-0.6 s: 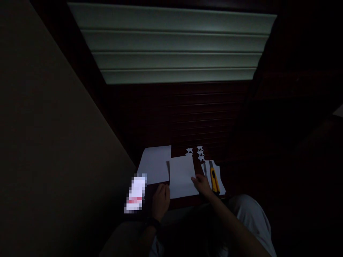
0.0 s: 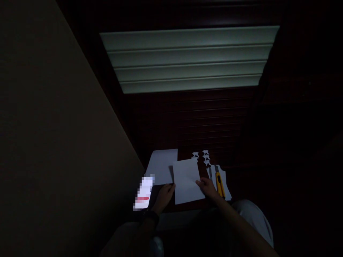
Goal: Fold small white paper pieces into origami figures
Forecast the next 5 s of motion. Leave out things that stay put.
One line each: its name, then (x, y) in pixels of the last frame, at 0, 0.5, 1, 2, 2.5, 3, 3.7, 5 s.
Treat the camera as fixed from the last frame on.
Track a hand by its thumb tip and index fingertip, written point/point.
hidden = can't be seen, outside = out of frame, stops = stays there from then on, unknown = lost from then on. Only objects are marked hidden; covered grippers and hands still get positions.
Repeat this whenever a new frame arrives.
white paper sheet: (188, 181) (186, 181) (188, 186) (191, 180) (191, 185) (191, 182) (193, 181) (184, 175)
left hand: (175, 186)/(174, 193) (174, 186)/(175, 190) (174, 179)/(176, 179) (178, 184)/(178, 183) (172, 171)/(174, 173) (173, 172)/(175, 172) (174, 169)/(176, 171) unknown
right hand: (197, 182)/(198, 186) (197, 179)/(196, 180) (199, 182)/(197, 180) (204, 181)/(202, 178) (202, 181)/(200, 180) (199, 173)/(197, 173) (200, 172)/(197, 170) (192, 172)/(188, 170)

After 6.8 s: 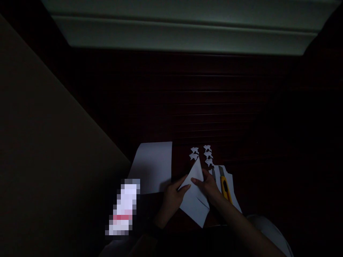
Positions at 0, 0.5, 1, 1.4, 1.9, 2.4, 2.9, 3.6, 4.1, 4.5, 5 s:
white paper sheet: (195, 198) (194, 198) (189, 192) (189, 193) (190, 198) (192, 200) (192, 201) (193, 205) (191, 214) stops
left hand: (189, 185)/(189, 175) (187, 184)/(188, 175) (180, 178)/(180, 172) (180, 178)/(181, 172) (184, 181)/(186, 176) (186, 183)/(188, 177) (187, 184)/(189, 178) (189, 186)/(191, 180) stops
right hand: (194, 179)/(196, 172) (195, 180)/(195, 173) (191, 187)/(191, 177) (192, 188)/(191, 176) (196, 177)/(193, 173) (199, 176)/(196, 176) (202, 172)/(200, 171) (201, 172)/(199, 173) (196, 177)/(194, 178) stops

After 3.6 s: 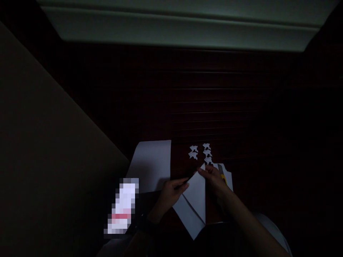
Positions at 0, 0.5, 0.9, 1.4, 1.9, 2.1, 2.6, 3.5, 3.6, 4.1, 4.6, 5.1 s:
white paper sheet: (192, 203) (191, 212) (189, 211) (190, 212) (188, 212) (184, 211) (185, 211) (186, 211) (186, 211) (186, 211) (186, 213) (186, 216)
left hand: (188, 185)/(190, 178) (191, 185)/(191, 178) (190, 184)/(191, 177) (190, 184)/(191, 178) (189, 184)/(191, 177) (188, 183)/(191, 176) (188, 183)/(190, 177) (188, 184)/(191, 178) (188, 184)/(191, 178) (188, 184)/(190, 178) (190, 186)/(194, 182) (190, 186)/(193, 185)
right hand: (200, 170)/(199, 171) (195, 175)/(194, 176) (197, 173)/(196, 176) (197, 173)/(196, 176) (197, 173)/(197, 175) (197, 173)/(196, 174) (197, 172)/(197, 173) (198, 172)/(198, 171) (198, 172)/(198, 171) (198, 172)/(198, 171) (199, 173)/(201, 173) (199, 171)/(201, 174)

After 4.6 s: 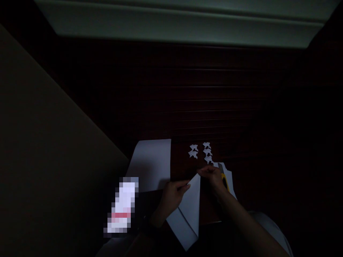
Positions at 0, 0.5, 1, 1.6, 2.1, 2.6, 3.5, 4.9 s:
white paper sheet: (186, 213) (187, 216) (187, 216) (186, 214) (187, 214) (186, 210) (189, 211) (192, 206)
left hand: (190, 185)/(194, 181) (190, 186)/(193, 184) (190, 187)/(193, 184) (189, 186)/(191, 184) (188, 184)/(190, 182) (187, 182)/(189, 176) (188, 185)/(190, 183) (187, 184)/(186, 187)
right hand: (199, 172)/(201, 172) (199, 171)/(201, 174) (201, 169)/(203, 175) (199, 169)/(200, 174) (197, 172)/(197, 178) (195, 173)/(197, 181) (193, 179)/(192, 182) (193, 176)/(195, 183)

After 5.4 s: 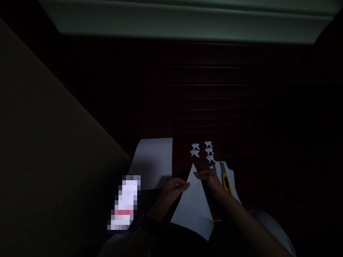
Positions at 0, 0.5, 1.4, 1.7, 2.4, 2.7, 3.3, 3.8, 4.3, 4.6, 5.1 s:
white paper sheet: (193, 207) (191, 207) (190, 196) (190, 194) (185, 190) (184, 188) (186, 189) (185, 188) (184, 186) (189, 194) (193, 213)
left hand: (189, 184)/(188, 188) (188, 182)/(188, 185) (183, 177)/(183, 182) (183, 176)/(182, 180) (179, 174)/(178, 176) (178, 173)/(177, 176) (176, 172)/(176, 174) (175, 171)/(175, 174) (173, 170)/(173, 174) (181, 176)/(183, 180) (187, 179)/(188, 181)
right hand: (196, 174)/(197, 179) (196, 173)/(197, 181) (195, 177)/(197, 185) (195, 176)/(197, 185) (194, 178)/(197, 186) (194, 177)/(199, 187) (198, 180)/(205, 190) (201, 184)/(207, 192) (202, 187)/(207, 193) (200, 178)/(198, 180) (193, 189)/(196, 194)

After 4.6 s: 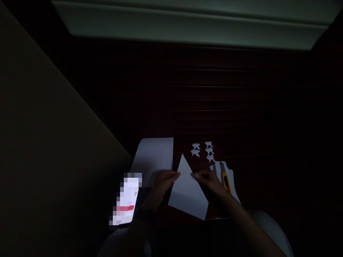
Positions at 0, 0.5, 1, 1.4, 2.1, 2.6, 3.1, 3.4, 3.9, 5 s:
white paper sheet: (186, 191) (189, 208) (192, 209) (192, 208) (197, 212) (202, 204) (197, 190) (197, 191) (196, 189) (185, 186)
left hand: (179, 174)/(181, 178) (185, 177)/(186, 179) (175, 170)/(178, 173) (179, 172)/(179, 177) (183, 187)/(181, 191) (180, 186)/(182, 187) (172, 172)/(173, 177) (170, 172)/(171, 176) (175, 171)/(176, 173) (165, 165)/(164, 172)
right hand: (197, 176)/(195, 178) (190, 187)/(193, 192) (190, 189)/(195, 194) (189, 190)/(195, 195) (192, 199)/(197, 200) (190, 186)/(192, 188) (186, 175)/(187, 175) (187, 175)/(189, 177) (186, 173)/(189, 176) (191, 172)/(189, 175)

